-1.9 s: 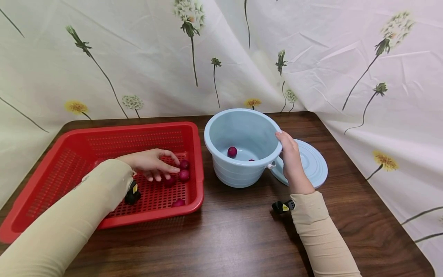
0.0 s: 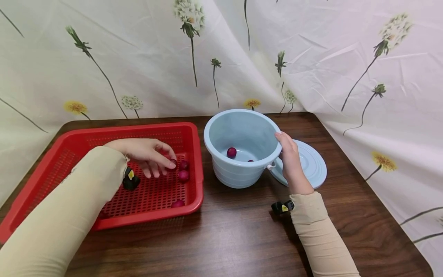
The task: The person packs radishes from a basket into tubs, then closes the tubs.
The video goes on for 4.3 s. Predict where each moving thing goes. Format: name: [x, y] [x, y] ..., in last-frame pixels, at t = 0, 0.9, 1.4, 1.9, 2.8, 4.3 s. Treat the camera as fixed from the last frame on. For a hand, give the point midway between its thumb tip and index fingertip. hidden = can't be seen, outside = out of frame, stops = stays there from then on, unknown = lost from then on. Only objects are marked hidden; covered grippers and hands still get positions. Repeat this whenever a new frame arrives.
red radish: [172, 165] [202, 132] [233, 106] [258, 100] [260, 129] [241, 153]
left hand: [165, 164] [195, 131] [226, 105] [251, 99] [254, 128] [264, 118]

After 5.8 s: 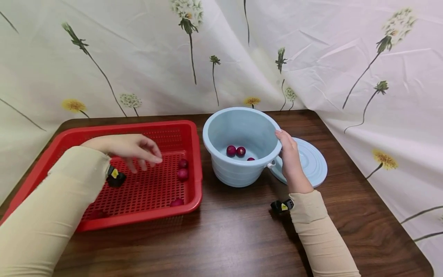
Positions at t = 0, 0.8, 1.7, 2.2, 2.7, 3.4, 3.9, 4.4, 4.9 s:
red radish: [97, 215] [97, 215] [97, 215] hidden hidden [114, 201] [142, 173] [171, 162] [192, 151]
left hand: [151, 161] [130, 191] [103, 212] [101, 220] [96, 220] [109, 202] [137, 175] [164, 164] [186, 155]

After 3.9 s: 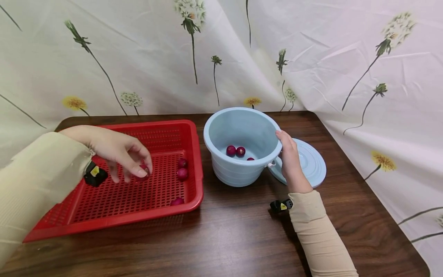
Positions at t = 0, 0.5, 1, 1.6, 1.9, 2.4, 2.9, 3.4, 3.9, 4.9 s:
red radish: [144, 171] [173, 160] [194, 150] [215, 134] [229, 129] [240, 134] [240, 136] [239, 136] [239, 134] hidden
left hand: [139, 174] [165, 163] [188, 154] [209, 137] [222, 130] [233, 135] [233, 137] [232, 138] [232, 136] [231, 130]

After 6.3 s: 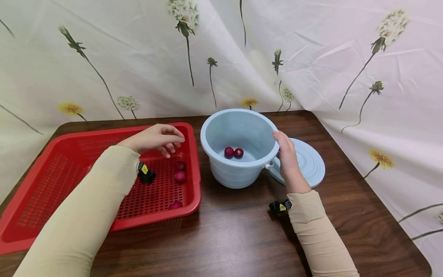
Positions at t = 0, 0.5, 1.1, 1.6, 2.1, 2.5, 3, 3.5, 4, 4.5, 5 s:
red radish: [181, 166] [181, 166] [181, 164] [181, 165] [182, 160] [183, 153] [192, 143] [206, 135] [224, 128] [231, 131] [232, 134]
left hand: [174, 141] [176, 159] [174, 168] [174, 167] [175, 163] [176, 155] [185, 145] [199, 136] [217, 129] [224, 132] [225, 135]

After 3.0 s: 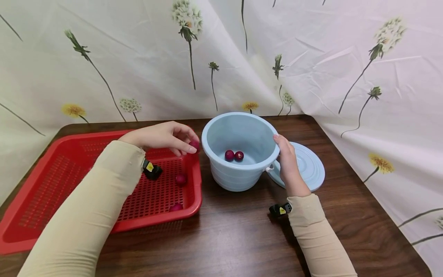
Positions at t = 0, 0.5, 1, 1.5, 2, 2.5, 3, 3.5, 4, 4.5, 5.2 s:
red radish: [194, 145] [208, 138] [226, 131] [232, 133] [234, 137] [232, 138] [234, 138] [233, 140] [227, 159] stops
left hand: [187, 147] [201, 139] [219, 132] [225, 134] [226, 138] [226, 139] [227, 139] [227, 142] [227, 141] [210, 138] [173, 154]

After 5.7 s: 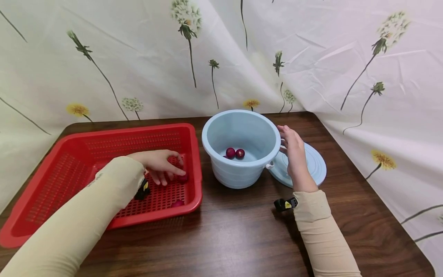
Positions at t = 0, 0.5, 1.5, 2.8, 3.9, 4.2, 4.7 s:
red radish: [183, 178] [183, 176] [187, 157] [225, 132] [258, 109] [261, 118] [262, 127]
left hand: [175, 170] [177, 178] [181, 159] [219, 133] [251, 112] [254, 120] [255, 130]

